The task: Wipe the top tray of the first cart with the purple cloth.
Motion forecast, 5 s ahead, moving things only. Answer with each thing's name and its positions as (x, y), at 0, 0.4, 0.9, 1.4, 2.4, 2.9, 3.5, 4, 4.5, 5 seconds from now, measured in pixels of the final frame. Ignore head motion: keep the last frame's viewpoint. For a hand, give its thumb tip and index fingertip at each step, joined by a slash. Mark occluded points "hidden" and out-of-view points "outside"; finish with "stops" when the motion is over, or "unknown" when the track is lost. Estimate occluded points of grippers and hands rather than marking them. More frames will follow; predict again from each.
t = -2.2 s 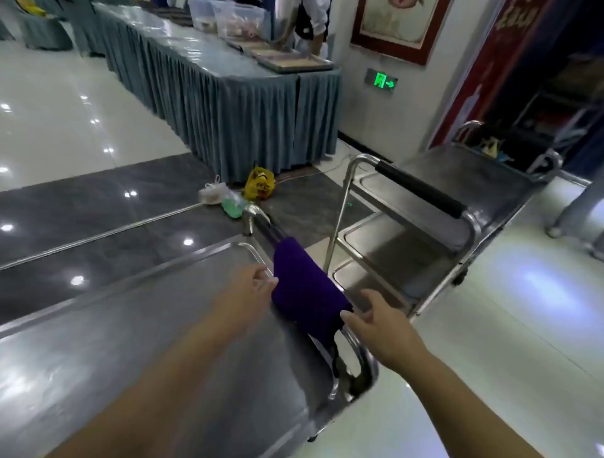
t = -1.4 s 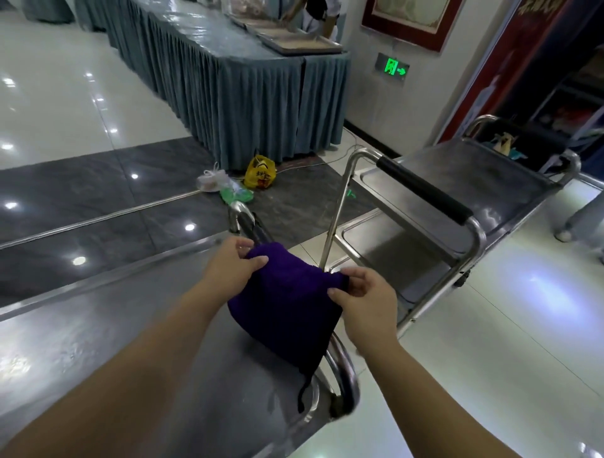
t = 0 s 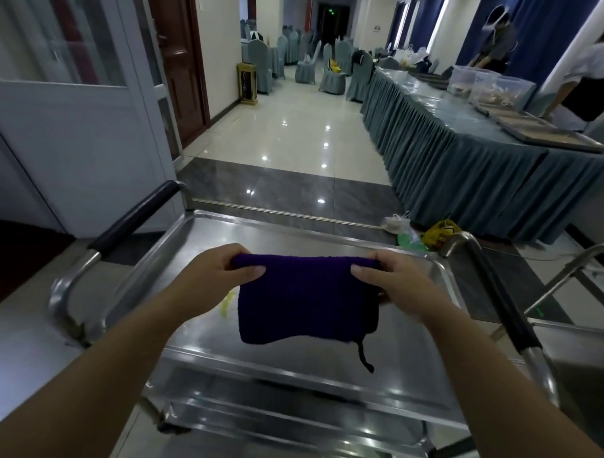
purple cloth: (308, 297) (247, 303) (226, 256) (239, 250) (197, 219) (195, 223) (173, 245) (158, 263) (148, 277) (137, 288)
left hand: (260, 268)/(257, 272) (234, 276)/(223, 284) (218, 234)/(217, 237) (185, 217)/(179, 210) (164, 200)/(159, 181) (164, 198)/(158, 179) (161, 199)/(156, 183) (135, 226)/(132, 205) (136, 224)/(133, 205) (104, 256)/(100, 233)
right hand: (351, 270)/(354, 272) (259, 275)/(269, 271) (213, 283)/(221, 227) (237, 243)/(235, 226) (172, 228)/(174, 216) (171, 233)/(176, 222) (169, 256)/(166, 241) (157, 277)/(151, 264) (148, 292)/(141, 276) (115, 310)/(111, 289)

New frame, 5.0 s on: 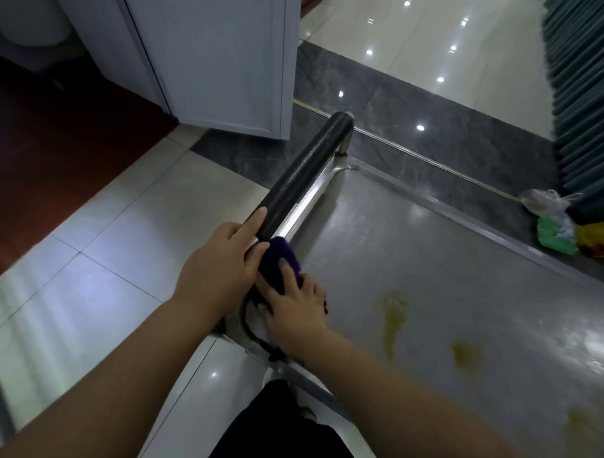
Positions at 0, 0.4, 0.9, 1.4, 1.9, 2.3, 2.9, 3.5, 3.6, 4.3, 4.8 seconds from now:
purple cloth: (281, 274) (326, 276) (350, 313) (425, 352) (444, 302) (463, 279) (466, 255) (399, 211) (434, 209) (481, 254) (469, 290)
left hand: (263, 244)/(260, 204) (264, 238)/(261, 202) (258, 251)/(268, 228) (300, 316)/(306, 295) (309, 313)/(305, 294) (318, 309)/(306, 302) (375, 248)/(370, 229) (378, 249)/(366, 237) (378, 250)/(366, 236) (416, 289)/(407, 266) (414, 288)/(406, 265)
right hand: (258, 304)/(254, 270) (303, 286)/(316, 255) (328, 320)/(344, 292) (402, 347)/(426, 326) (416, 300)/(438, 282) (443, 284)/(458, 265) (442, 256)/(459, 238) (397, 223)/(394, 200) (428, 219)/(432, 197) (467, 263)/(475, 239) (463, 311)/(462, 281)

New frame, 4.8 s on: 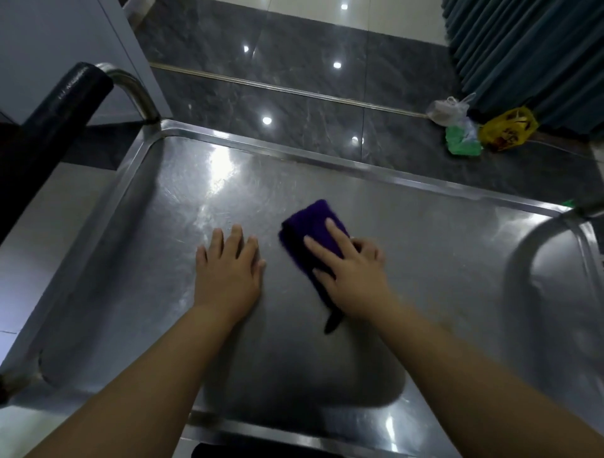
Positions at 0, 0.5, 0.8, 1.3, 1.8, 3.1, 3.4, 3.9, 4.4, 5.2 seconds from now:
purple cloth: (316, 242) (310, 294) (383, 279) (332, 341) (280, 400) (466, 318) (402, 305) (406, 276) (420, 232) (381, 201)
left hand: (261, 259)/(252, 234) (260, 261)/(253, 235) (248, 325)/(240, 295) (218, 391)/(215, 358) (196, 410)/(201, 385) (330, 380)/(320, 358) (330, 380)/(315, 364) (343, 337)/(322, 353) (347, 241)/(336, 219) (352, 244)/(339, 225)
right hand: (314, 266)/(306, 234) (317, 324)/(306, 293) (363, 295)/(375, 264) (315, 360)/(324, 312) (258, 431)/(269, 383) (444, 323)/(461, 293) (404, 319)/(397, 286) (408, 289)/(398, 257) (416, 245)/(416, 215) (373, 216)/(374, 185)

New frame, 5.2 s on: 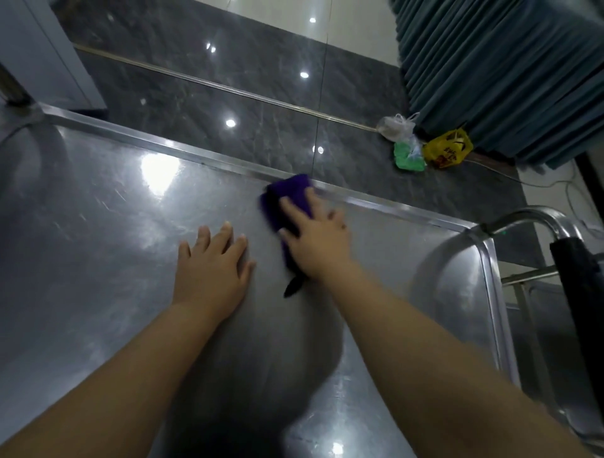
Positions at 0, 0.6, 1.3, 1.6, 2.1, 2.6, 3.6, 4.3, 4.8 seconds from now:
purple cloth: (291, 212) (344, 238) (425, 236) (372, 270) (385, 314) (377, 355) (359, 454) outside (460, 442)
left hand: (252, 259)/(244, 236) (312, 259)/(301, 230) (326, 273)/(313, 245) (326, 274)/(313, 245) (325, 351)/(312, 312) (309, 385)/(302, 344) outside/(271, 440) outside/(280, 439) (362, 400)/(351, 366)
right hand: (282, 228)/(284, 195) (340, 255)/(339, 225) (422, 244)/(427, 218) (372, 294)/(367, 261) (380, 339)/(378, 303) (375, 387)/(370, 345) outside/(353, 434) outside/(411, 452) outside/(473, 420)

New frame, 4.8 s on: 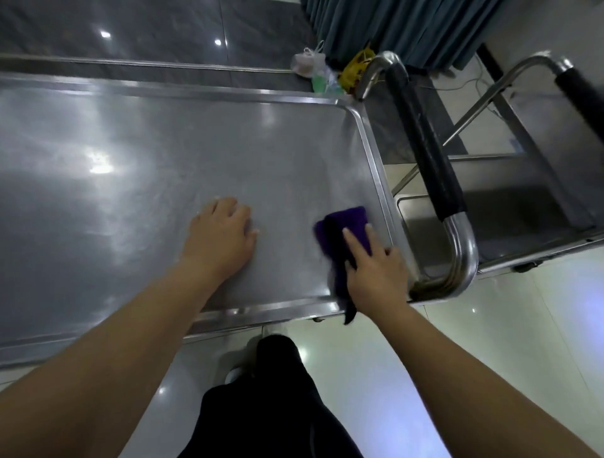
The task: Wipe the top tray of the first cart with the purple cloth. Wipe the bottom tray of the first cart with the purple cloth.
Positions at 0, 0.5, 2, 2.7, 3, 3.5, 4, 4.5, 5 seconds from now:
purple cloth: (344, 244) (329, 183) (319, 122) (292, 251) (221, 322) (146, 430) (110, 398) (61, 348) (33, 332)
left hand: (255, 230)/(245, 213) (255, 194)/(249, 195) (258, 160)/(249, 140) (159, 271)/(158, 263) (85, 357)/(87, 354) outside outside outside outside
right hand: (349, 257)/(350, 225) (333, 196)/(332, 167) (318, 131)/(321, 110) (304, 259)/(296, 232) (239, 332)/(218, 301) (164, 434)/(139, 412) (119, 403)/(108, 379) (72, 353)/(57, 336) (33, 338)/(26, 319)

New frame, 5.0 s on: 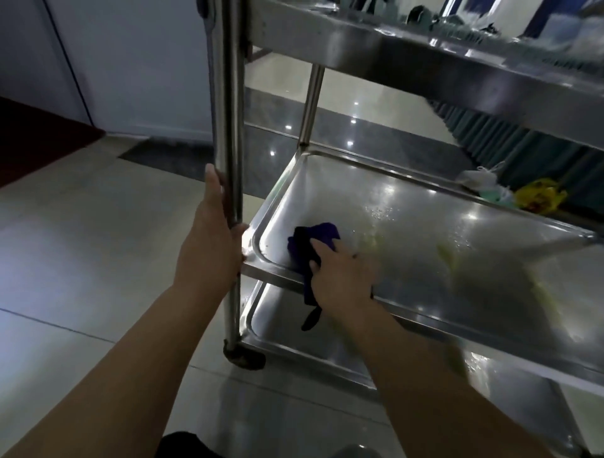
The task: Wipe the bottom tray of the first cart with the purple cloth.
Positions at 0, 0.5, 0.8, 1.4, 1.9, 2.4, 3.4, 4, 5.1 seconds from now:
purple cloth: (313, 253) (309, 236) (282, 239) (363, 237) (419, 252) (431, 256) (489, 296) (403, 279) (426, 258)
left hand: (243, 222)/(205, 162) (246, 228)/(208, 172) (245, 231)/(206, 170) (248, 261)/(235, 214) (307, 267)/(293, 277) (307, 269)/(294, 280) (368, 279)/(361, 282) (364, 276)/(359, 275) (385, 284)/(365, 281)
right hand: (315, 257)/(313, 235) (314, 239)/(309, 219) (301, 243)/(286, 224) (366, 236)/(364, 217) (421, 250)/(422, 231) (435, 259)/(432, 242) (488, 300)/(490, 278) (410, 295)/(401, 272) (435, 264)/(425, 243)

